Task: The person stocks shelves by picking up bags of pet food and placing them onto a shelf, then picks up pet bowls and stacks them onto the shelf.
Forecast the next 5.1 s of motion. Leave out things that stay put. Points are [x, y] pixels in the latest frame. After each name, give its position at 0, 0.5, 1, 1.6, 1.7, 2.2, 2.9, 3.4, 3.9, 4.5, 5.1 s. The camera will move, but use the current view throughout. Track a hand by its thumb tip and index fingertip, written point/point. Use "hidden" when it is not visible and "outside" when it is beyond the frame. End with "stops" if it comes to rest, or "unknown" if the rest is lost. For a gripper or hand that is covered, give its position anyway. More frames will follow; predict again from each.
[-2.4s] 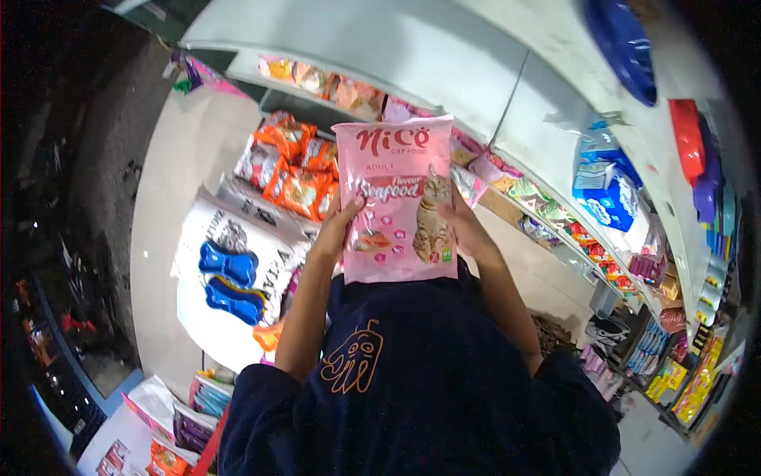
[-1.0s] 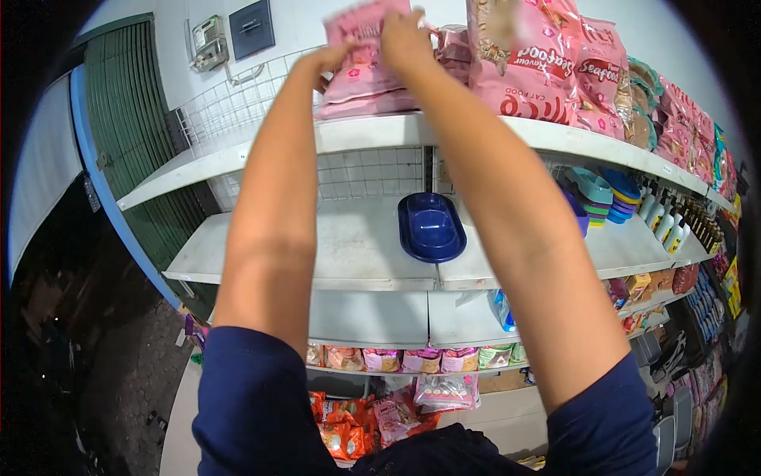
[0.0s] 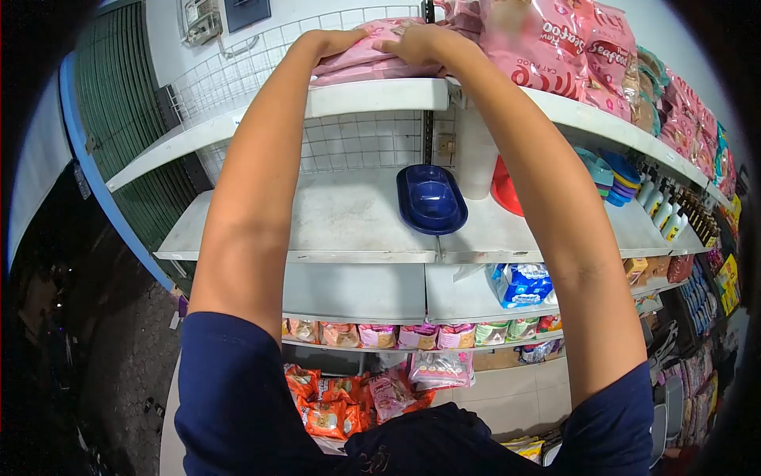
pink Nice cat food bag: hidden hidden hidden [393, 430] [393, 430] [393, 430] [393, 430] [399, 435] [407, 440] [363, 412] [391, 297]
left hand: [375, 29]/[359, 52] [375, 31]/[358, 42] [356, 38]/[346, 42] [377, 274]/[374, 243] [377, 294]/[373, 267] [343, 345]/[330, 328] [379, 440]/[370, 442] [425, 439]/[421, 444] [420, 442]/[399, 454] [393, 433]/[382, 432] [383, 342]/[367, 334]
right hand: [381, 45]/[396, 35] [392, 67]/[411, 50] [427, 61]/[434, 48] [459, 257]/[452, 236] [452, 281]/[445, 262] [375, 325]/[360, 320] [369, 414]/[362, 415] [406, 432]/[407, 425] [404, 429]/[405, 428] [394, 399]/[361, 382] [436, 321]/[440, 268]

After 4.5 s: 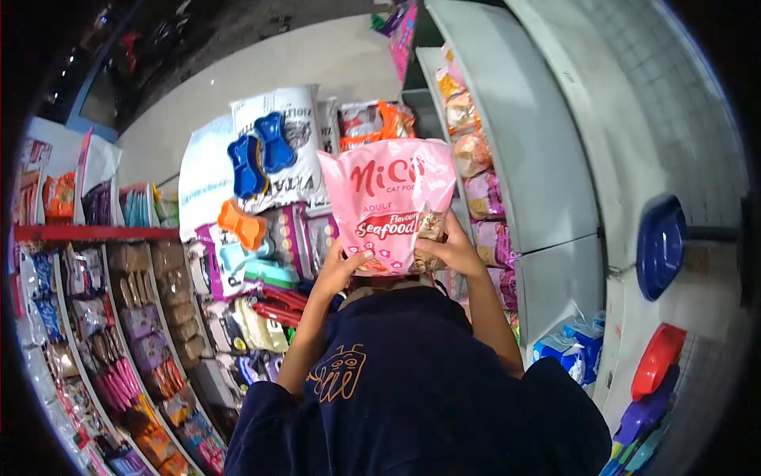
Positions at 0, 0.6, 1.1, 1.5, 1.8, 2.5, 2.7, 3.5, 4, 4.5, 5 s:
pink Nice cat food bag: [388, 207] [559, 212] [710, 199] hidden hidden hidden hidden hidden hidden hidden hidden
pink Nice cat food bag: [415, 226] [415, 226] [415, 226] [415, 226] [415, 226] [415, 226] [415, 226] [415, 226] [415, 226] [413, 225] [404, 263]
left hand: [370, 252]/[367, 237] [500, 214]/[501, 187] [632, 142]/[625, 113] unknown
right hand: [417, 243]/[428, 195] [547, 290]/[608, 280] [613, 294]/[698, 372] unknown

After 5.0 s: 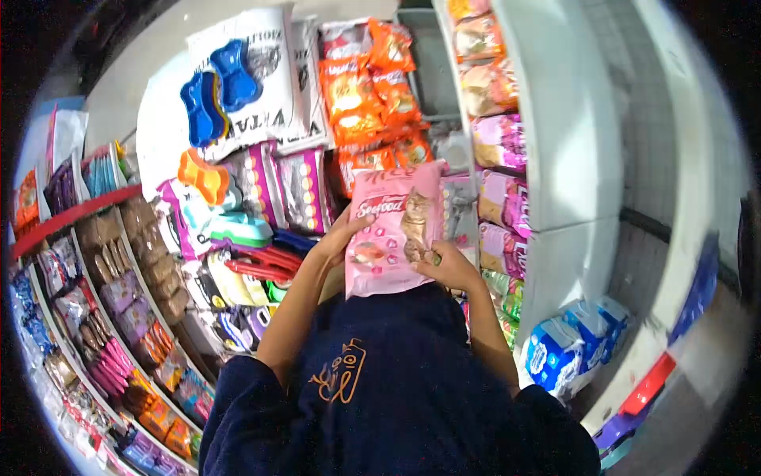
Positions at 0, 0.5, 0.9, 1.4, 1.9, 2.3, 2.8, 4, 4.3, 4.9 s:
pink Nice cat food bag: [394, 228] [467, 187] [701, 381] hidden hidden hidden hidden hidden hidden hidden
left hand: [378, 218]/[376, 198] [419, 184]/[432, 104] unknown
right hand: [416, 265]/[425, 256] [477, 256]/[550, 210] [618, 451]/[666, 448] unknown

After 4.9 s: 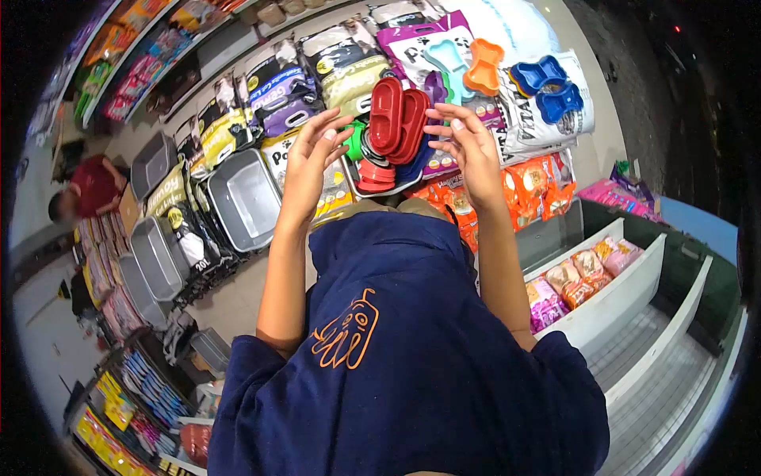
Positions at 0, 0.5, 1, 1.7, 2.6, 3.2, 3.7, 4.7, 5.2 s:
red double pet bowl: [385, 115] [385, 115] [387, 115] [513, 143] [629, 430] [622, 444] [586, 458] [579, 452] [579, 445]
left hand: [331, 130]/[338, 113] [353, 172]/[353, 160] [371, 198]/[369, 191] [476, 154]/[472, 136] [640, 394]/[645, 390] [641, 413]/[639, 414] [599, 436]/[598, 437] [600, 433]/[594, 444] [641, 389]/[644, 392]
right hand: [456, 120]/[439, 106] [417, 139]/[415, 134] [390, 143]/[398, 140] [507, 191]/[499, 187] [596, 431]/[601, 423] [602, 437]/[592, 456] [570, 464]/[563, 465] [571, 458]/[560, 463] [621, 418]/[628, 411]

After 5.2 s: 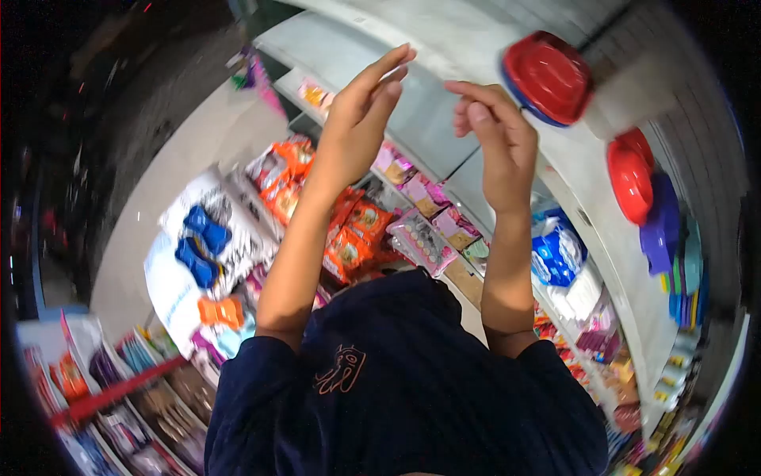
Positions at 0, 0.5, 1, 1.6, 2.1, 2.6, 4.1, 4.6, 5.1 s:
red double pet bowl: [285, 353] [285, 353] [285, 353] [299, 355] [306, 356] [323, 369] [311, 199] [436, 37] [578, 54]
left hand: [398, 81]/[405, 51] [259, 315]/[245, 297] [260, 400]/[246, 383] [334, 375]/[330, 371] [354, 373]/[350, 372] [340, 382]/[335, 384] [303, 251]/[296, 234] [359, 69]/[364, 53] [526, 34]/[527, 39]
right hand: [470, 105]/[452, 85] [276, 244]/[262, 245] [266, 340]/[258, 342] [321, 353]/[315, 346] [321, 349]/[322, 342] [336, 359]/[332, 356] [365, 212]/[361, 198] [495, 114]/[504, 80] [582, 100]/[601, 94]

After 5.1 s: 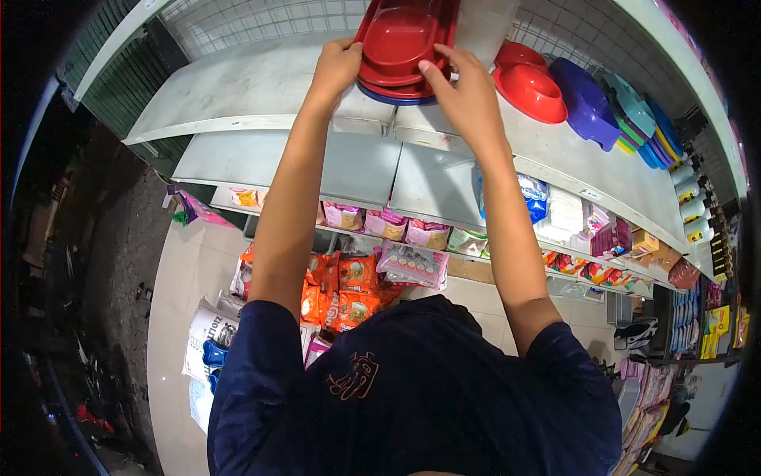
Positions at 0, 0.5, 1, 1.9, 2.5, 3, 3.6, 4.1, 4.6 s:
red double pet bowl: [404, 29] [405, 53] [401, 55] [393, 100] stops
red double pet bowl: [394, 427] [394, 427] [394, 427] [394, 427] [394, 427] [398, 420] [411, 419] [404, 449] [334, 335]
left hand: [360, 43]/[366, 46] [360, 59]/[369, 42] [355, 51]/[353, 34] [264, 387]/[245, 377] outside [422, 415]/[423, 418] [428, 413]/[426, 412] [438, 442]/[429, 446] [367, 367]/[329, 367]
right hand: [427, 65]/[443, 46] [424, 78]/[439, 57] [420, 73]/[440, 47] [258, 332]/[249, 338] outside [394, 405]/[391, 403] [412, 405]/[400, 398] [400, 439]/[393, 439] [364, 319]/[351, 312]

